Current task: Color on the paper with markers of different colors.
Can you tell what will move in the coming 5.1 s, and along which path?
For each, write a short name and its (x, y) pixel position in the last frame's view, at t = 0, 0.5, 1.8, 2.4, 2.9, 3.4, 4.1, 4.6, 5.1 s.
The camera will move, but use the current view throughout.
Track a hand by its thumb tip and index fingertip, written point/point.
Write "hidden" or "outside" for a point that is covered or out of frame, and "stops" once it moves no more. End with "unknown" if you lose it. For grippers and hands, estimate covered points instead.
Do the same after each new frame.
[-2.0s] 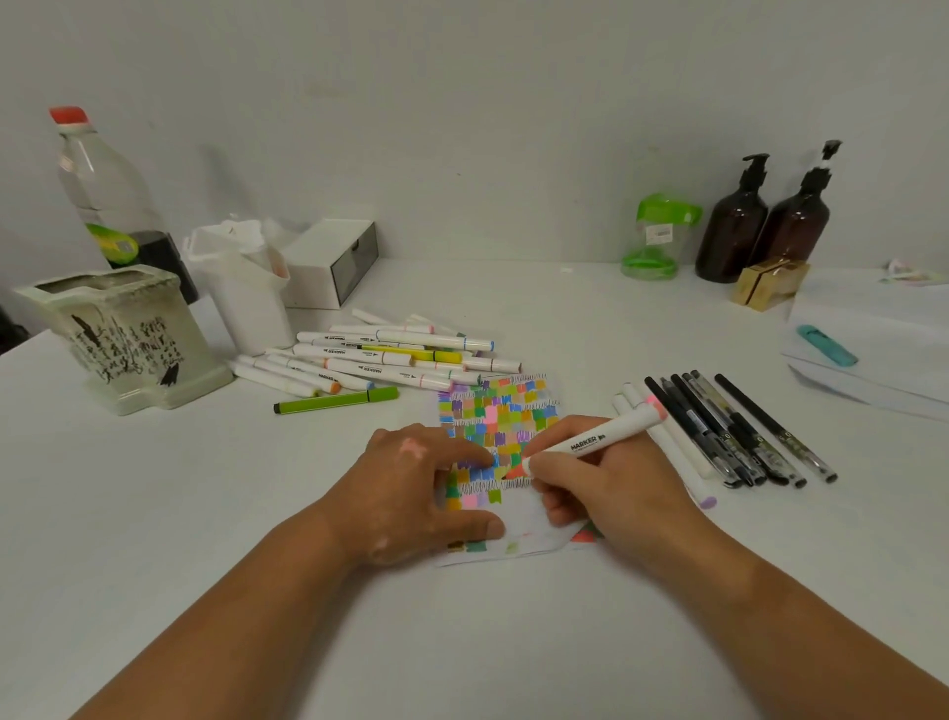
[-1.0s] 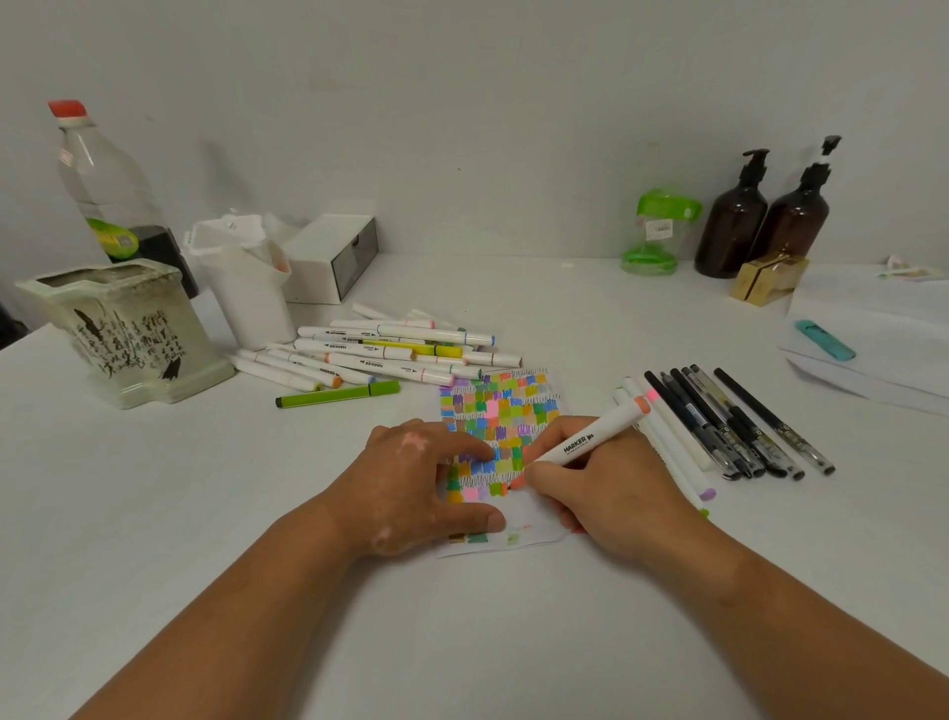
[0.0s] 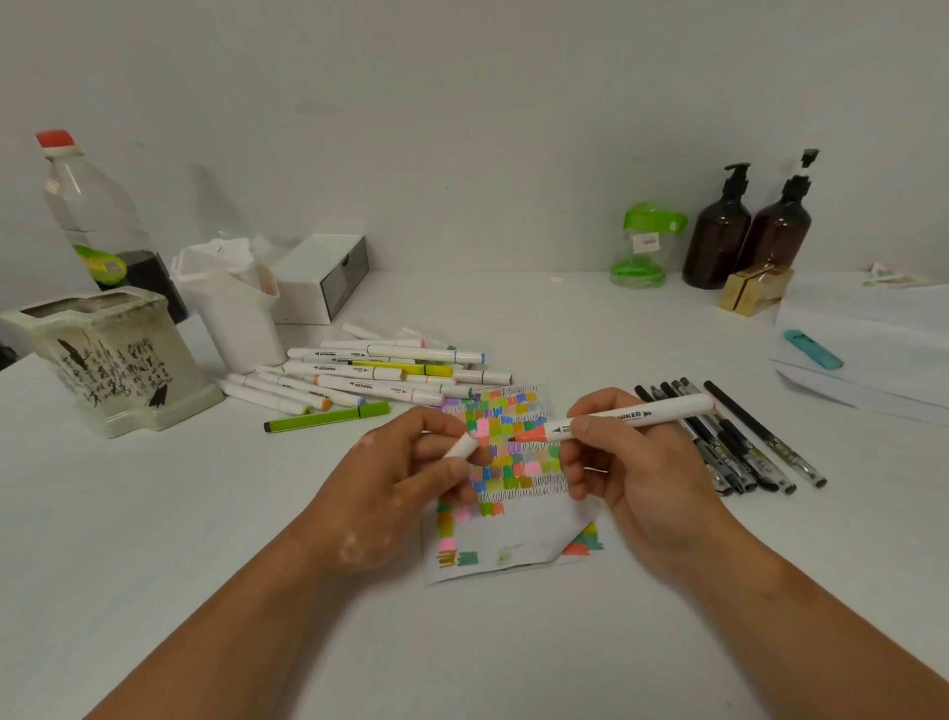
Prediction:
white marker with coral tip: (623, 417) (572, 446) (614, 464) (611, 444) (607, 424) stops
green marker: (326, 417) (326, 417) (341, 414) (356, 434) (460, 431) (513, 446) (594, 438) (567, 473) (568, 475)
left hand: (465, 459)/(470, 440) (483, 470)/(500, 457) (342, 421)/(351, 402) (355, 424)/(361, 415) (455, 430)/(450, 399) (490, 459)/(505, 430) (521, 517)/(506, 452) (517, 546)/(497, 466) (516, 549)/(498, 468)
right hand: (571, 426)/(568, 425) (533, 456)/(529, 453) (598, 457)/(595, 424) (585, 453)/(585, 438) (502, 488)/(511, 449) (528, 455)/(535, 441) (557, 448)/(562, 452) (520, 489)/(519, 486) (522, 494)/(521, 494)

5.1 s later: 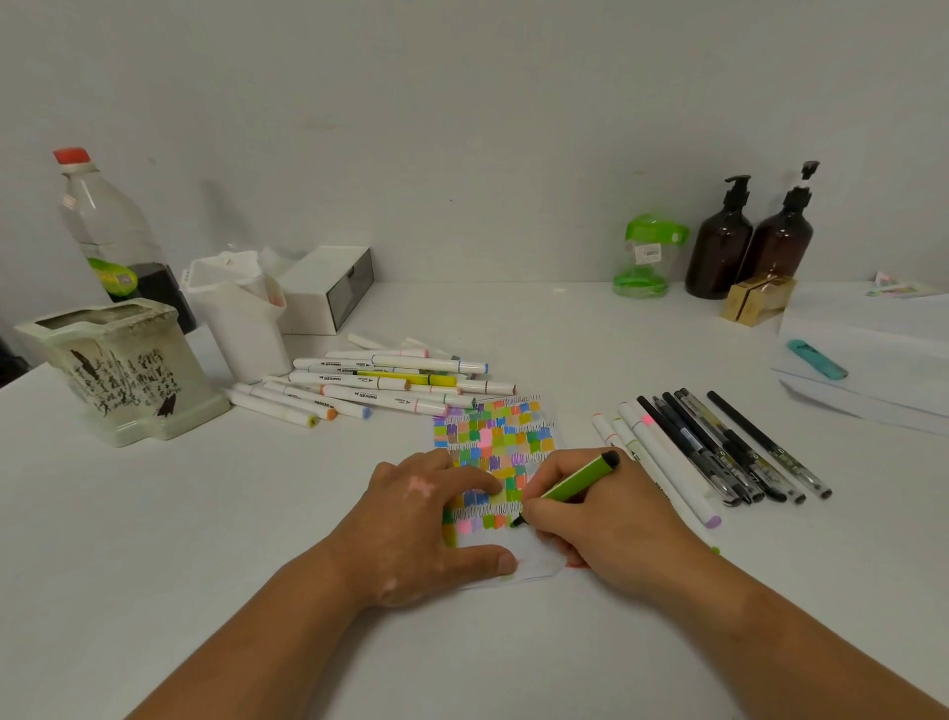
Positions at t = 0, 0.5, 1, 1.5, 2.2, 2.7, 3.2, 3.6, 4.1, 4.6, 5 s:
green marker: (569, 485) (572, 477) (602, 447) (600, 433) (563, 451) (545, 467) (509, 500) (608, 475) (643, 433) (647, 425) (647, 425)
white marker with pink tip: (384, 399) (384, 399) (384, 399) (384, 399) (384, 399) (384, 399) (384, 399) (384, 399) (384, 399) (393, 406) (421, 423)
left hand: (518, 560)/(500, 478) (519, 558)/(501, 478) (478, 485)/(475, 454) (449, 455)/(462, 423) (495, 491)/(495, 470) (488, 492)/(493, 481) (499, 509)/(501, 461) (456, 460)/(452, 449) (420, 452)/(421, 441) (380, 406)/(391, 390) (424, 416)/(429, 405)
right hand: (525, 504)/(524, 504) (526, 495)/(530, 499) (556, 461)/(561, 466) (570, 442)/(566, 439) (550, 454)/(540, 451) (525, 468)/(521, 461) (504, 520)/(513, 502) (588, 458)/(600, 451) (626, 428)/(641, 446) (638, 428)/(653, 441) (620, 425)/(631, 428)

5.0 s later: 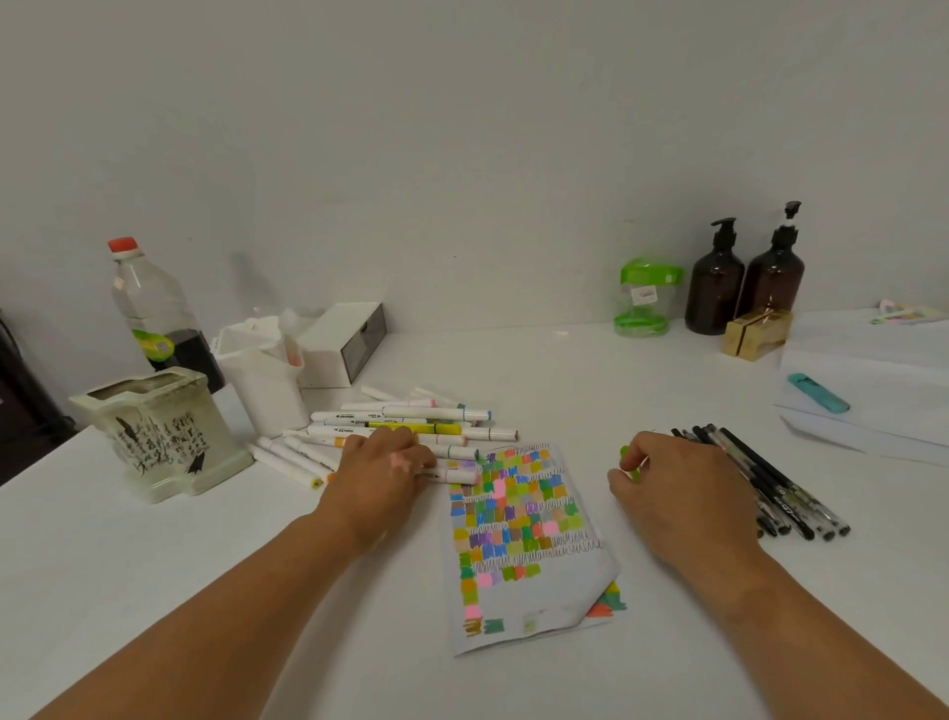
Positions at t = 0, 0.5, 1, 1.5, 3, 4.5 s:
white marker with pink tip: (427, 472) (471, 472) (512, 492) (548, 509) (587, 512) (561, 494)
paper with colored squares: (525, 543) (525, 543) (525, 543) (517, 552) (494, 541) (494, 541)
left hand: (430, 466)/(435, 454) (465, 458)/(455, 438) (471, 502)/(477, 480) (515, 517)/(533, 511) (518, 598)/(504, 505) (498, 522)/(499, 489)
right hand: (616, 468)/(627, 472) (512, 534)/(512, 500) (548, 498)/(550, 486) (518, 525)/(523, 510) (528, 539)/(537, 535) (548, 503)/(547, 497)

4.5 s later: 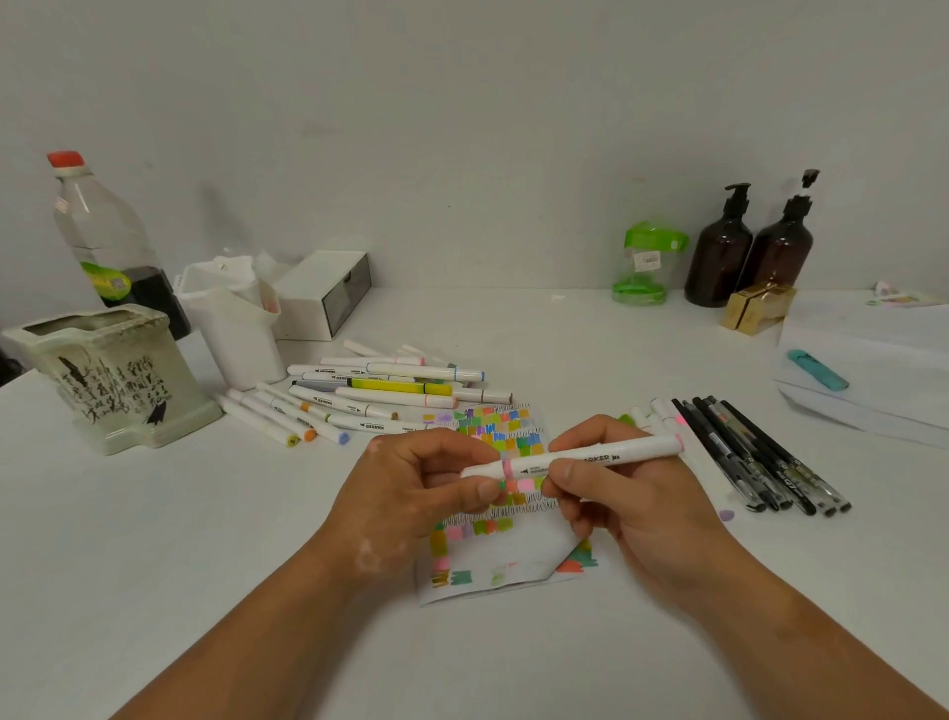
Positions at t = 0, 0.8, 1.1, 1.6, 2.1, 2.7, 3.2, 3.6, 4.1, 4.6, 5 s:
white marker with pink tip: (575, 460) (500, 440) (54, 704) outside hidden hidden hidden hidden hidden hidden hidden
white marker with yellow tip: (258, 420) (258, 420) (258, 420) (258, 420) (258, 420) (258, 420) (258, 420) (297, 435) (351, 455) (449, 442) (515, 446)
white marker with orange tip: (273, 414) (273, 414) (273, 414) (273, 414) (273, 414) (273, 414) (273, 414) (316, 428) (375, 447) (372, 443) (370, 437)
left hand: (498, 488)/(500, 452) (437, 465)/(435, 451) outside outside outside outside (287, 604)/(303, 591) (275, 438)/(290, 430) (337, 462)/(365, 435) (453, 421)/(460, 417) (479, 434)/(483, 407)
right hand: (555, 469)/(554, 463) (533, 496)/(546, 452) outside/(281, 641) outside outside outside (527, 717)/(533, 694) (551, 488)/(557, 489) (547, 502)/(553, 504) (557, 494)/(563, 499) (529, 481)/(543, 449)

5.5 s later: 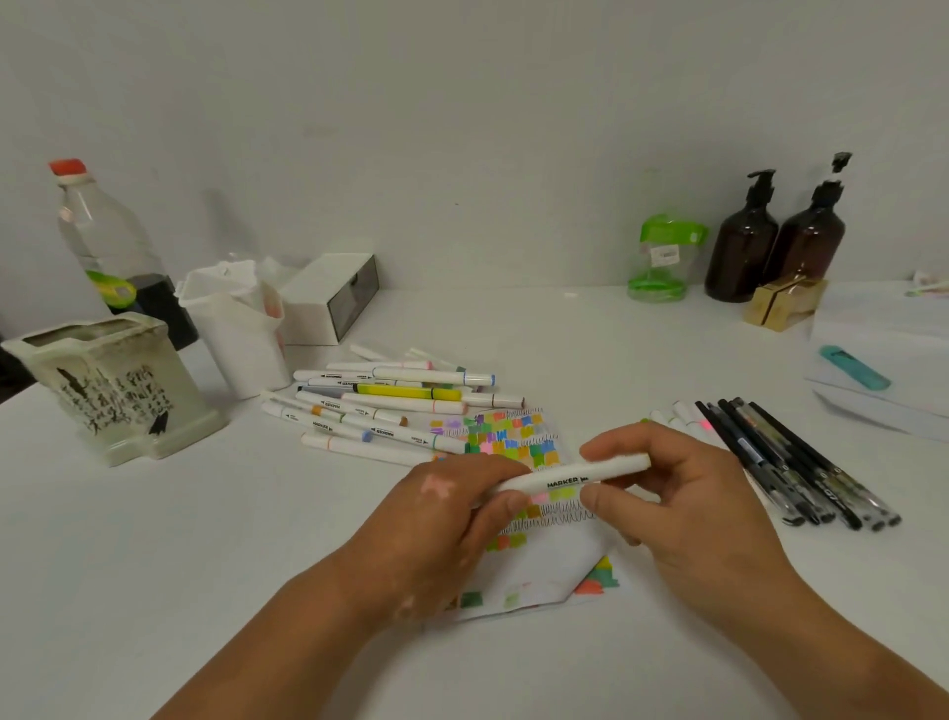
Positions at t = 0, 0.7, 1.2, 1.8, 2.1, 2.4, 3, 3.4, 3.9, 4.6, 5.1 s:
white marker with yellow tip: (566, 477) (628, 490) (619, 505) (627, 502) (628, 497) (743, 455) (757, 427) (674, 465) (587, 484) (650, 502) (636, 449)
white marker with orange tip: (368, 450) (368, 450) (368, 450) (368, 450) (368, 450) (368, 450) (368, 450) (368, 450) (368, 450) (382, 452) (438, 437)
left hand: (527, 493)/(543, 475) (554, 590)/(540, 490) (551, 588)/(538, 494) (551, 587)/(539, 495) (549, 585)/(534, 495) (497, 482)/(502, 466) (494, 470)/(499, 460) (520, 482)/(543, 473) (499, 452)/(520, 445) (367, 443)/(383, 427) (443, 448)/(444, 436)
right hand: (571, 498)/(576, 456) (552, 516)/(552, 505) (553, 530)/(552, 524) (558, 525)/(558, 520) (559, 515)/(565, 514) (631, 463)/(639, 463) (639, 451)/(633, 455) (598, 483)/(588, 471) (695, 442)/(561, 442) (633, 473)/(649, 449) (635, 455)/(644, 443)

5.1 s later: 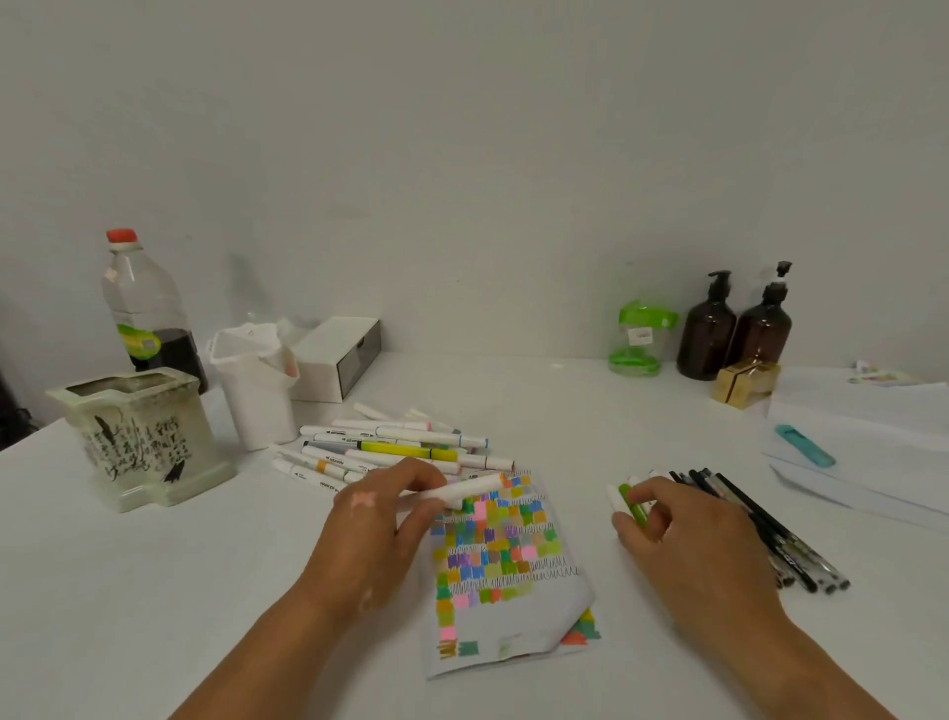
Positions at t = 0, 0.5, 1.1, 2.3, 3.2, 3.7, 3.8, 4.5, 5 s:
white marker with orange tip: (445, 493) (537, 529) (587, 545) (613, 561) (663, 534) (662, 512) (656, 516) (607, 536) (573, 594)
left hand: (445, 503)/(447, 492) (513, 554)/(515, 504) (555, 561)/(556, 547) (543, 640)/(524, 544) (509, 568)/(512, 523) (506, 539)/(519, 530) (507, 543)/(525, 534) (522, 546)/(544, 537) (500, 542)/(512, 512)
right hand: (613, 517)/(622, 506) (578, 537)/(570, 514) (545, 579)/(544, 547) (551, 585)/(548, 581) (584, 538)/(597, 537) (622, 522)/(615, 516) (619, 529)/(608, 519) (571, 548)/(567, 543) (550, 558)/(542, 550)

